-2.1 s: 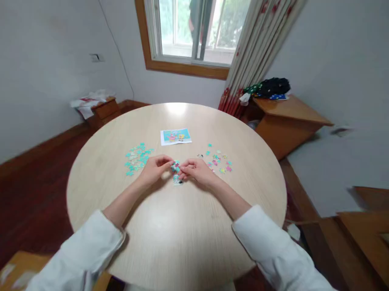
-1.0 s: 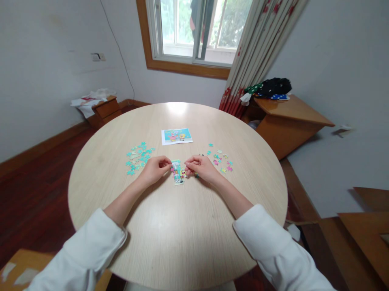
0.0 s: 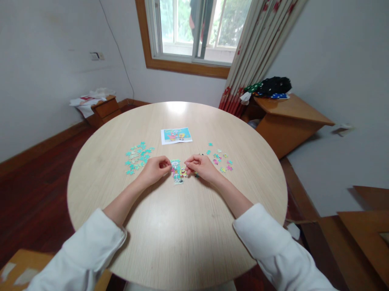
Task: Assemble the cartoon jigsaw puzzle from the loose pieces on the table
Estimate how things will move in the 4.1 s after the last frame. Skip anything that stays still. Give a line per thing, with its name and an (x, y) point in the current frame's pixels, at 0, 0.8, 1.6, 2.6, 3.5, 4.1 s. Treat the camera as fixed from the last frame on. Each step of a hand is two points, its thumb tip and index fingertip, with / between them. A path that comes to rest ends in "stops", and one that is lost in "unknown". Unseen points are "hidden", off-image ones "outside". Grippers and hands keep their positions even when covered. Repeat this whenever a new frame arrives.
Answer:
pink and teal puzzle piece: (172, 169) (170, 170) (169, 171) (166, 171) (163, 170) hidden
left hand: (172, 167)/(170, 168) (170, 165)/(172, 167) (171, 167)/(171, 169) (167, 168)/(167, 169) (164, 166)/(164, 168) (170, 169)/(171, 168)
right hand: (183, 163)/(186, 165) (183, 164)/(186, 165) (184, 164)/(187, 165) (223, 149)/(225, 151) (214, 163)/(213, 160) (214, 162)/(211, 162)

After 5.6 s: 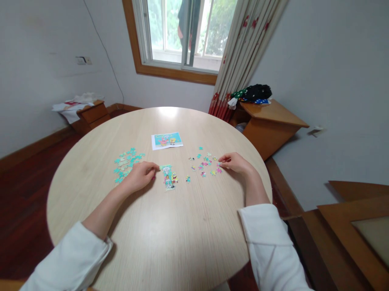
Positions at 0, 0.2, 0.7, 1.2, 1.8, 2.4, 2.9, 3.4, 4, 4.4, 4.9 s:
right hand: (219, 165)/(218, 164) (217, 166)/(218, 164) (218, 163)/(222, 165) (213, 161)/(218, 163) (208, 165)/(206, 162) (207, 163)/(203, 164) (201, 168)/(199, 168) (203, 177)/(204, 172) (203, 176)/(202, 173) (203, 176)/(202, 171) (203, 175)/(202, 175)

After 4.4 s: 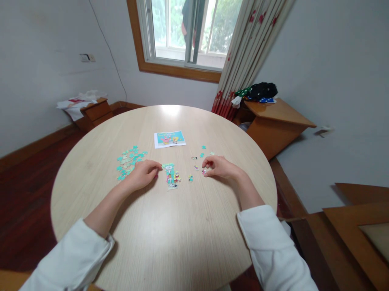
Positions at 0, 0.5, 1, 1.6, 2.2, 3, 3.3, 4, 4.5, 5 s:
pink and white puzzle piece: (204, 171) (203, 172) (204, 170) (202, 169) (178, 167) (171, 169) (165, 173) (164, 176) stops
left hand: (155, 170)/(162, 170) (155, 170)/(162, 171) (155, 170)/(162, 171) (155, 170)/(162, 171) (166, 169)/(167, 167) (170, 174)/(171, 170) (165, 173)/(163, 172) (165, 178)/(162, 178) stops
right hand: (205, 175)/(204, 170) (205, 174)/(204, 174) (206, 170)/(206, 170) (204, 173)/(204, 171) (177, 166)/(178, 166) (169, 170)/(173, 169) (178, 166)/(175, 166) (175, 171)/(171, 173) (175, 174)/(168, 176) (173, 177)/(166, 177)

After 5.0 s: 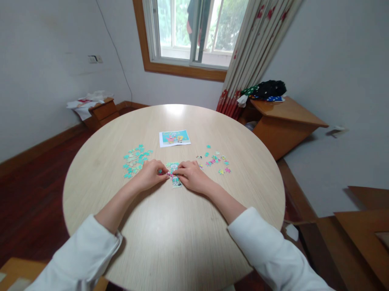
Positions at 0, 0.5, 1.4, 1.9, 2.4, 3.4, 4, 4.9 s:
left hand: (168, 175)/(168, 177) (168, 175)/(168, 177) (168, 175)/(170, 177) (163, 175)/(170, 178) (162, 173)/(169, 176) (154, 167)/(160, 168) (153, 167)/(160, 169) (160, 168)/(162, 167)
right hand: (178, 176)/(171, 175) (176, 177)/(171, 177) (179, 175)/(172, 176) (178, 176)/(172, 176) (178, 176)/(172, 176) (225, 154)/(219, 154) (216, 162)/(218, 162) (214, 161)/(214, 160)

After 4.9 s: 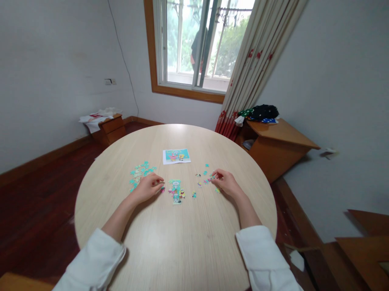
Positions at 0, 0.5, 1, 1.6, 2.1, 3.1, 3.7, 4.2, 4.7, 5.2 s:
pink and teal puzzle piece: (163, 190) (163, 189) (163, 188) (164, 186) (174, 137) (178, 116) stops
teal puzzle piece with pink edge: (213, 178) (211, 178) (206, 172) (200, 171) (195, 140) (188, 121) stops
left hand: (163, 185)/(164, 183) (163, 190)/(164, 188) (165, 191)/(163, 188) (164, 188)/(163, 186) (180, 140)/(178, 139) (183, 122)/(179, 119) (185, 120)/(181, 119) (186, 120)/(181, 120) (188, 122)/(183, 117) (190, 123)/(184, 117)
right hand: (212, 180)/(211, 178) (208, 172)/(210, 175) (205, 172)/(204, 170) (199, 171)/(199, 169) (195, 141)/(196, 142) (187, 124)/(188, 120) (188, 124)/(188, 119) stops

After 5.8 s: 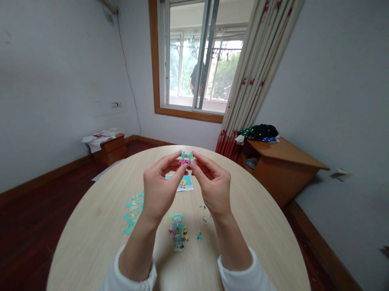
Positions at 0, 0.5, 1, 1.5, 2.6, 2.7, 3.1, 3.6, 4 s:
pink and teal puzzle piece: (183, 158) (180, 157) (179, 159) (178, 161) (176, 162) stops
teal puzzle piece with pink edge: (190, 158) (187, 157) (185, 159) (183, 161) (182, 161) (181, 161) (180, 161) (179, 160) (177, 160)
left hand: (192, 163)/(184, 152) (186, 161)/(182, 151) (183, 161)/(179, 154) (183, 162)/(180, 156) (180, 164)/(178, 157) stops
right hand: (189, 163)/(189, 152) (186, 166)/(186, 148) (184, 165)/(182, 152) (181, 168)/(179, 155) (179, 171)/(181, 153) (178, 172)/(182, 152) (176, 176)/(179, 153) (173, 179)/(172, 159) (174, 180)/(174, 158)

